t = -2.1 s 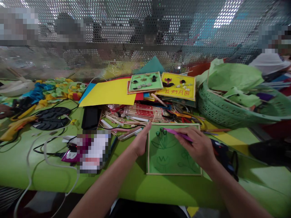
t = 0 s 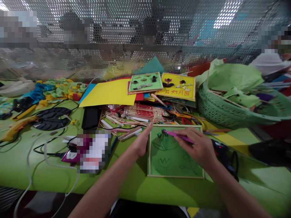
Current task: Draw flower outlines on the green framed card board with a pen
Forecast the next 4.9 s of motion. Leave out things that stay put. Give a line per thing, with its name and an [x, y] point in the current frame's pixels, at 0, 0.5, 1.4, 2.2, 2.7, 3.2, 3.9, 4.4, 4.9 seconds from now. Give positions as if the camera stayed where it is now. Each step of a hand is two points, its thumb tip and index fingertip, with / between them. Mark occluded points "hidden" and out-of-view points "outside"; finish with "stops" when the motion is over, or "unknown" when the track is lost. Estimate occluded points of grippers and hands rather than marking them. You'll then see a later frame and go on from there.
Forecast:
left hand: [154, 123]/[159, 124] [153, 123]/[157, 122] [154, 123]/[159, 124] [153, 123]/[160, 124] [153, 123]/[160, 125] [151, 122]/[159, 123] [153, 122]/[162, 124] [153, 123]/[159, 123] [149, 120]/[163, 128]

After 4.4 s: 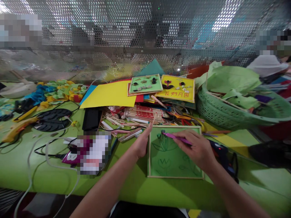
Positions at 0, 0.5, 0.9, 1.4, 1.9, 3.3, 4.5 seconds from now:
left hand: [153, 124]/[159, 124] [149, 122]/[163, 130] [148, 120]/[163, 129] [149, 121]/[163, 129] [149, 121]/[163, 129] stops
right hand: [176, 138]/[172, 136] [180, 136]/[178, 135] [176, 138]/[173, 135] stops

